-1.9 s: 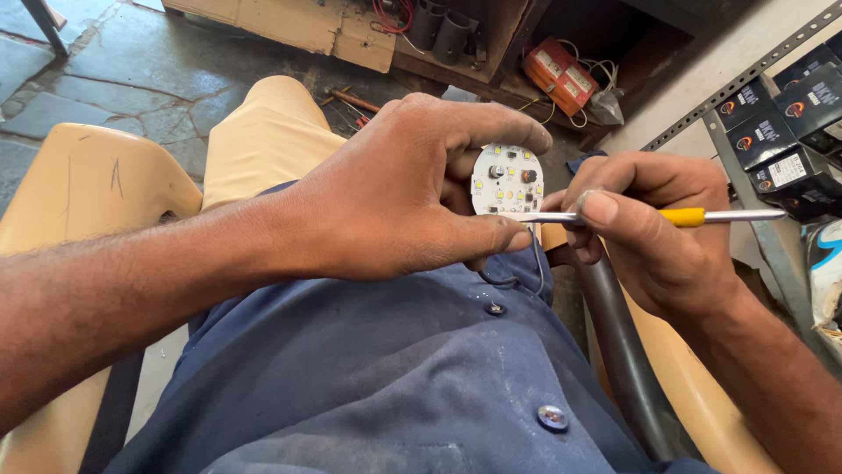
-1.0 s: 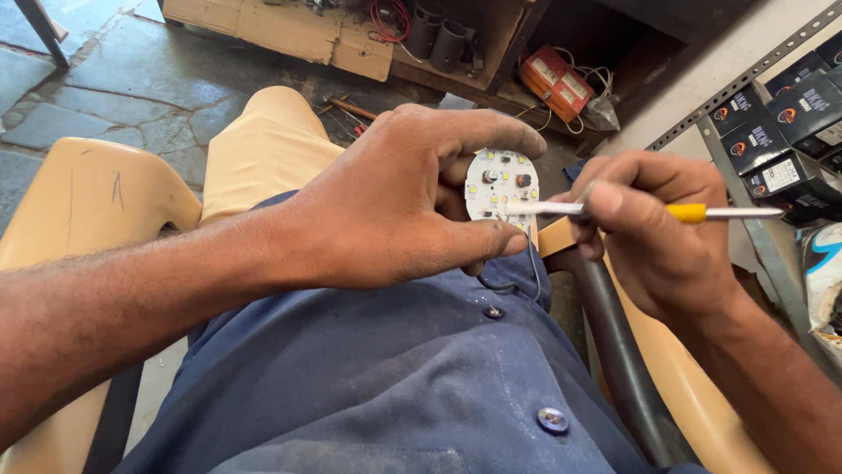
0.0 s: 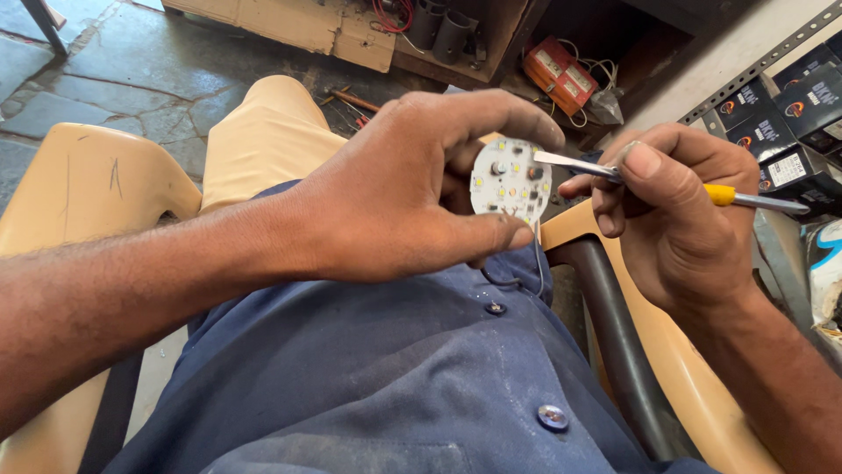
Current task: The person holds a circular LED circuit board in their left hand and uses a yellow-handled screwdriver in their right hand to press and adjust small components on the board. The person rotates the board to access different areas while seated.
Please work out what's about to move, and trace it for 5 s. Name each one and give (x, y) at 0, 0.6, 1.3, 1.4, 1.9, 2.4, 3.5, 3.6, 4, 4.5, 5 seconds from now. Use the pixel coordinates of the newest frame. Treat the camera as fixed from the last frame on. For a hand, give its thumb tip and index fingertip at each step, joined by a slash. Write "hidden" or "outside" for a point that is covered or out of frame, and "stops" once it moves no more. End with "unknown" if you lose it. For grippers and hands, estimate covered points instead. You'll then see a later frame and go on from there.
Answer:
round white LED circuit board: (510, 179) (512, 178) (510, 164) (509, 164) (514, 163) (487, 200) (494, 196) stops
yellow-handled screwdriver: (675, 184) (675, 187) (677, 191) (678, 193) (679, 191) (649, 240) (610, 260) (620, 240) (619, 236) (601, 266) (600, 254)
left hand: (522, 241)/(557, 144) (523, 243)/(559, 150) (530, 221)/(554, 123) (534, 227)/(556, 123) (514, 221)/(546, 116) (497, 258)/(521, 179) (503, 253)/(527, 167) (514, 255)/(538, 163) (513, 253)/(539, 173) (506, 252)/(527, 154) (513, 248)/(537, 155)
right hand: (641, 158)/(620, 195) (640, 162)/(624, 198) (638, 165)/(624, 199) (636, 166)/(621, 198) (631, 162)/(604, 182) (590, 215)/(573, 194) (546, 236)/(550, 195) (561, 218)/(560, 180) (561, 222)/(556, 183) (543, 256)/(539, 204) (541, 245)/(536, 196)

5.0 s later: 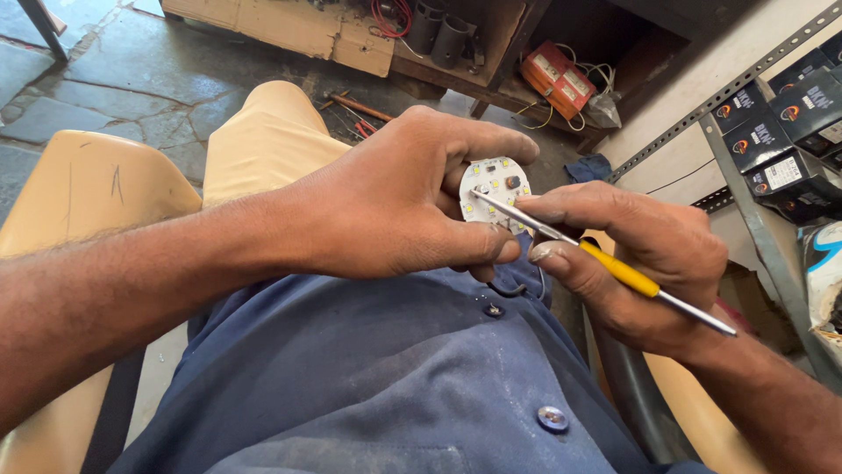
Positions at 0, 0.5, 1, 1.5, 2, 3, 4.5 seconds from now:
yellow-handled screwdriver: (600, 257) (603, 258) (596, 258) (614, 243) (598, 262) (607, 255) (631, 239)
left hand: (514, 251)/(538, 159) (512, 245)/(538, 169) (508, 257)/(536, 171) (507, 258)/(533, 182) (512, 254)/(541, 167) (509, 257)/(533, 170) (508, 252)/(533, 167)
right hand: (542, 248)/(536, 199) (544, 248)/(540, 195) (538, 252)/(543, 194) (554, 217)/(550, 172) (544, 255)/(541, 203) (552, 239)/(538, 198) (574, 210)/(558, 177)

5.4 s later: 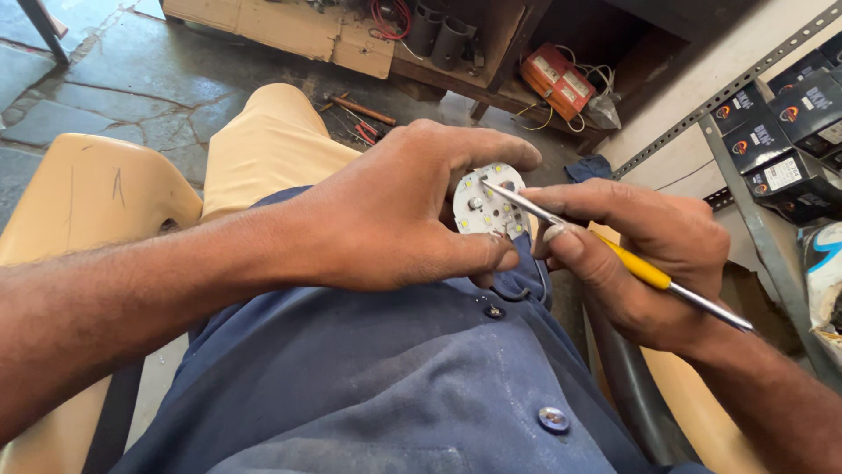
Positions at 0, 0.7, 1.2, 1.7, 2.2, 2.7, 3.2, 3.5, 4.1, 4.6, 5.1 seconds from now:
yellow-handled screwdriver: (613, 250) (627, 254) (634, 256) (633, 247) (637, 233) (649, 235) (633, 243) (639, 241) (638, 238) (635, 244) (645, 231)
left hand: (511, 262)/(532, 151) (508, 256)/(538, 168) (504, 254)/(542, 176) (522, 227)/(543, 191) (518, 229)/(536, 189) (521, 231)/(535, 192) (518, 227)/(541, 190) (514, 228)/(537, 190) (519, 228)/(536, 198) (519, 229)/(537, 201) (510, 229)/(529, 197)
right hand: (557, 229)/(537, 192) (574, 233)/(539, 207) (593, 236)/(546, 218) (586, 228)/(547, 207) (590, 206)/(555, 198) (592, 204)/(553, 201) (577, 217)/(542, 208) (587, 216)/(545, 210) (589, 210)/(547, 206) (581, 216)/(547, 207) (589, 202)/(557, 195)

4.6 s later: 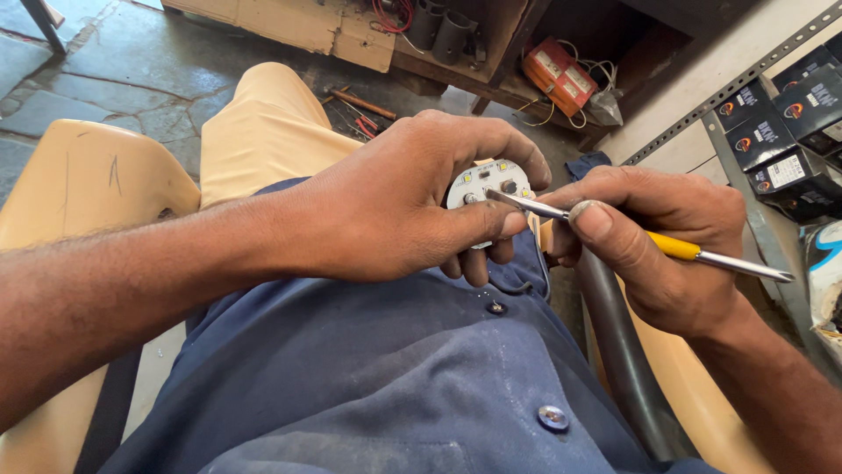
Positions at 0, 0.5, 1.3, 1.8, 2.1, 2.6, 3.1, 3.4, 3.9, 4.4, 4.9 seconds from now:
round white LED circuit board: (488, 201) (484, 201) (482, 215) (484, 214) (485, 217) (483, 216) (472, 227) (469, 227) (468, 224) stops
yellow-handled screwdriver: (639, 237) (650, 224) (631, 243) (633, 235) (624, 246) (652, 220) (610, 253) (624, 254) (606, 257) (621, 229) (636, 208)
left hand: (521, 222)/(540, 193) (512, 223)/(532, 190) (505, 236)/(525, 209) (508, 235)/(530, 208) (505, 237)/(530, 216) (504, 243)/(519, 215) (484, 297)/(515, 214) (492, 301)/(511, 214) (491, 297)/(512, 218) (490, 298)/(510, 219) (483, 299)/(506, 221)
right hand: (585, 209)/(550, 200) (592, 194)/(560, 188) (574, 221)/(542, 214) (578, 211)/(545, 203) (569, 223)/(536, 216) (592, 188)/(560, 193) (548, 250)/(528, 245) (566, 246)/(538, 250) (551, 256)/(532, 254) (558, 210)/(542, 227) (583, 193)/(558, 201)

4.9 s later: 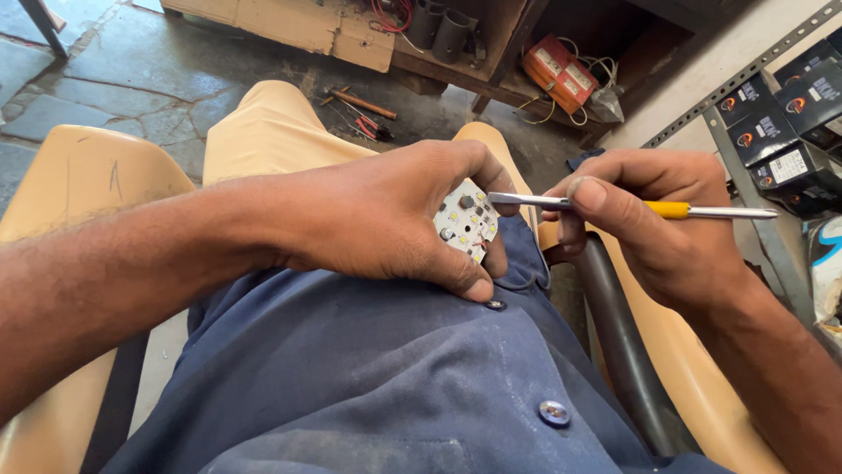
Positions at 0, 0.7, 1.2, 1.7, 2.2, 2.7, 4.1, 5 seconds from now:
round white LED circuit board: (464, 220) (471, 226) (471, 222) (477, 219) (489, 178) (473, 155) (480, 161) (481, 170)
yellow-handled screwdriver: (634, 207) (630, 219) (637, 226) (627, 231) (629, 223) (622, 238) (664, 191) (646, 206)
left hand: (483, 298)/(505, 221) (492, 303)/(512, 233) (489, 298)/(514, 235) (497, 294)/(529, 191) (511, 65)/(533, 149) (464, 78)/(519, 148) (476, 81)/(536, 159) (483, 97)/(533, 169)
right hand: (581, 193)/(557, 200) (567, 209)/(555, 218) (575, 223)/(557, 225) (572, 221)/(552, 232) (585, 202)/(554, 211) (570, 223)/(544, 224) (608, 162)/(587, 179) (588, 182)/(571, 190)

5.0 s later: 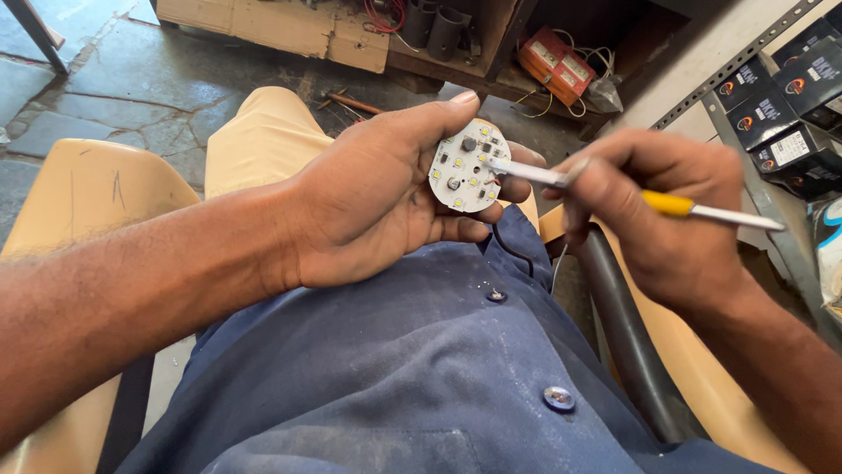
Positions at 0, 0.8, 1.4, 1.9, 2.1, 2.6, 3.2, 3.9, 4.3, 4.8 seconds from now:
yellow-handled screwdriver: (637, 196) (649, 180) (617, 212) (650, 176) (646, 183) (635, 189) (648, 192) (641, 192) (649, 193) (647, 197)
left hand: (468, 92)/(522, 163) (479, 104)/(542, 176) (465, 100)/(528, 172) (461, 86)/(529, 158) (461, 69)/(535, 151) (459, 73)/(514, 153) (464, 74)/(512, 164) (468, 79)/(512, 155) (467, 84)/(510, 164) (466, 90)/(507, 165)
right hand: (578, 174)/(562, 183) (607, 150)/(583, 168) (566, 189)/(540, 192) (625, 135)/(564, 138) (617, 150)/(558, 135) (597, 156)/(544, 140) (595, 156)/(547, 157) (582, 164)/(549, 164) (588, 167)/(551, 168) (593, 170)/(552, 171)

